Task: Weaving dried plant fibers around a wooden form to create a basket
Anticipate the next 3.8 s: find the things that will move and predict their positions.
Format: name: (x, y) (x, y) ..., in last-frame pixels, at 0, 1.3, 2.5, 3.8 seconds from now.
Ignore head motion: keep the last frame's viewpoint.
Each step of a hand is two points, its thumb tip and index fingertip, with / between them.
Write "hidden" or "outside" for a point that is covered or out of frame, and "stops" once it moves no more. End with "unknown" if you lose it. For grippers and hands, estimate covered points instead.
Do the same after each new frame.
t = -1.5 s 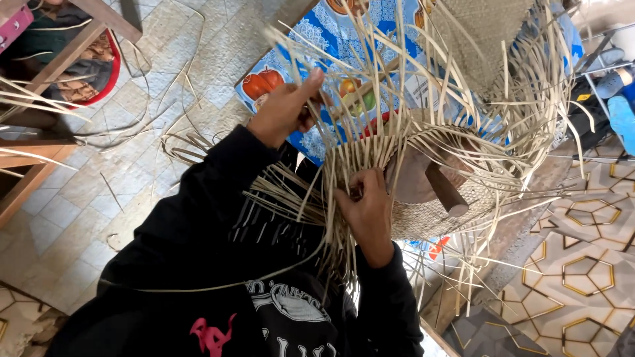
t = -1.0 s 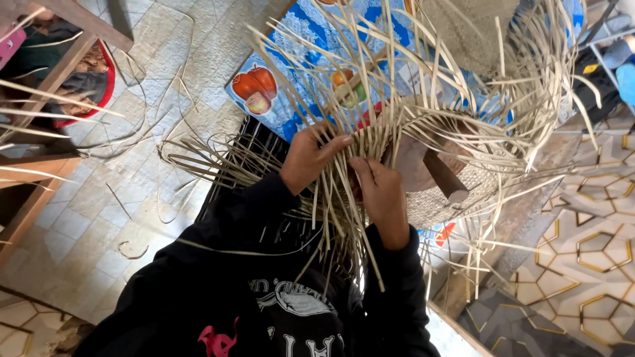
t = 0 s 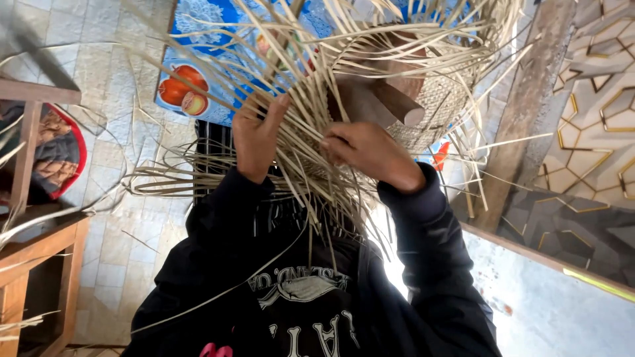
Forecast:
partly woven straw basket on a wooden form: (375, 94) (371, 99) (376, 103) (368, 105)
left hand: (281, 95)/(285, 110) (277, 131)/(241, 125) (379, 217)/(383, 212) (244, 129)/(223, 118)
right hand: (325, 141)/(323, 144) (413, 182)/(407, 191) (436, 164)/(423, 167) (394, 229)/(380, 218)

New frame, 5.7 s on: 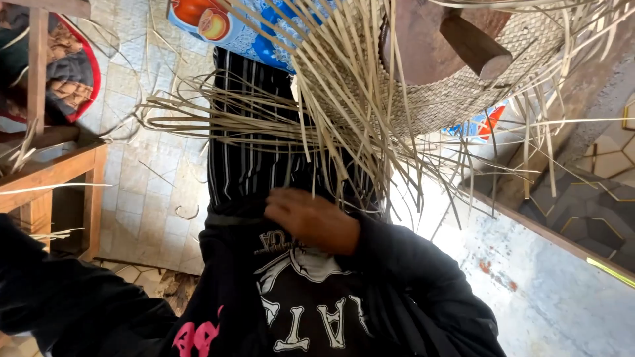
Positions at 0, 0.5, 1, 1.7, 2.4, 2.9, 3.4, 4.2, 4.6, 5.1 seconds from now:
partly woven straw basket on a wooden form: (437, 55) (437, 55) (437, 55) (437, 55) (448, 46) (444, 55) (449, 49) (441, 56) (443, 54) (441, 47)
single long dried fiber strip: hidden (270, 170) (257, 156) (312, 171) hidden hidden hidden hidden hidden (342, 18)
right hand: (277, 213)/(267, 211) (370, 172)/(370, 171) (425, 193)/(428, 177) (591, 178)/(586, 181) (299, 120)/(347, 26) (323, 117)/(356, 60) (377, 80)/(399, 14) (282, 82)/(276, 79) (275, 69)/(287, 98) (268, 89)/(261, 77)

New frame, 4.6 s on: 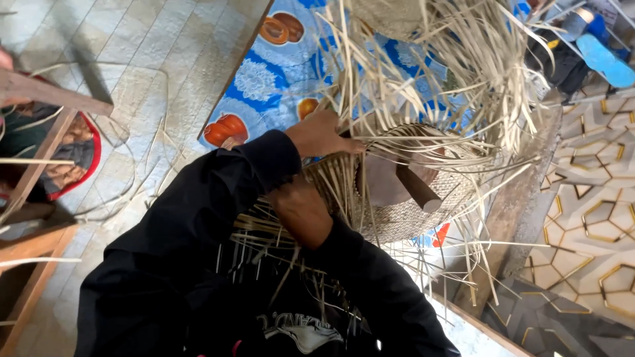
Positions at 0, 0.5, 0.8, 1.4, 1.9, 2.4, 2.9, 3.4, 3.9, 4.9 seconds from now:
partly woven straw basket on a wooden form: (395, 182) (403, 175) stops
left hand: (359, 144)/(336, 127) (285, 159)/(281, 141) (299, 172)/(299, 169) (297, 170)/(300, 166) (290, 173)/(300, 173) (289, 167)/(296, 175) (286, 169)/(295, 182) (287, 168)/(297, 181) (286, 166)/(295, 180) (290, 169)/(303, 170)
right hand: (275, 184)/(282, 205) (268, 197)/(264, 188) (269, 202)/(264, 192) (302, 170)/(312, 168) (298, 168)/(311, 170) (351, 163)/(351, 159) (354, 179)/(359, 161) (310, 173)/(312, 151) (309, 154)/(299, 157) (307, 193)/(298, 181)

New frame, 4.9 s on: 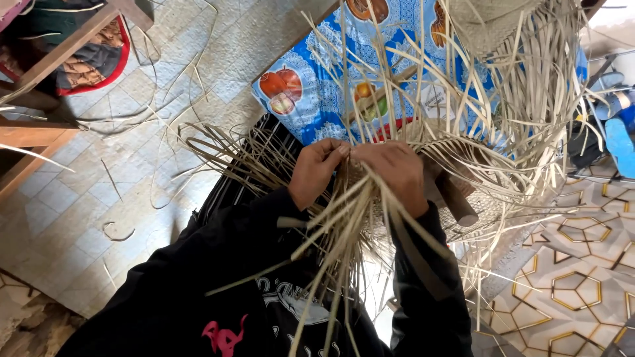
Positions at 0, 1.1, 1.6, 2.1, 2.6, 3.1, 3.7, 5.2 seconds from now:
left hand: (341, 143)/(352, 149) (351, 145)/(358, 144) (355, 142)/(354, 156) (355, 140)/(352, 153) (364, 142)/(361, 154) (357, 140)/(358, 148) (368, 137)/(357, 157) (376, 136)/(344, 157)
right hand: (356, 171)/(349, 157) (364, 135)/(367, 125) (364, 168)/(355, 163) (365, 155)/(362, 149) (359, 141)/(357, 136) (371, 151)/(369, 147) (372, 145)/(375, 137) (376, 162)/(367, 156)

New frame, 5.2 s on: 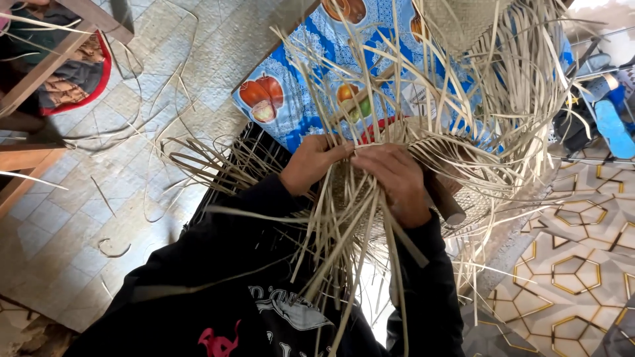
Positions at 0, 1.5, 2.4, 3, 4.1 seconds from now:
left hand: (357, 140)/(327, 162) (361, 139)/(356, 150) (368, 141)/(366, 138) (367, 143)/(367, 146) (379, 139)/(374, 146)
right hand: (358, 167)/(349, 160) (355, 137)/(361, 133) (374, 161)/(372, 150) (368, 126)/(369, 125) (379, 167)/(375, 155)

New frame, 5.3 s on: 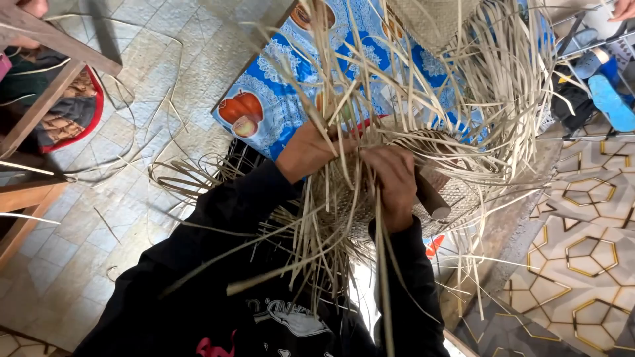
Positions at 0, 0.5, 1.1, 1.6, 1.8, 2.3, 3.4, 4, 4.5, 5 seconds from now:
left hand: (360, 136)/(350, 145) (366, 136)/(353, 149) (367, 142)/(356, 152) (360, 142)/(356, 150) (357, 147)/(363, 145) (364, 132)/(358, 139) (350, 138)/(350, 143) (362, 126)/(349, 141) (356, 136)/(347, 143) (356, 136)/(344, 147)
right hand: (361, 146)/(365, 143) (381, 149)/(380, 133) (368, 160)/(364, 152) (355, 131)/(357, 131) (363, 117)/(364, 120) (353, 125)/(365, 131) (366, 135)/(367, 130) (367, 142)/(372, 139) (375, 171)/(370, 162) (378, 121)/(385, 124)

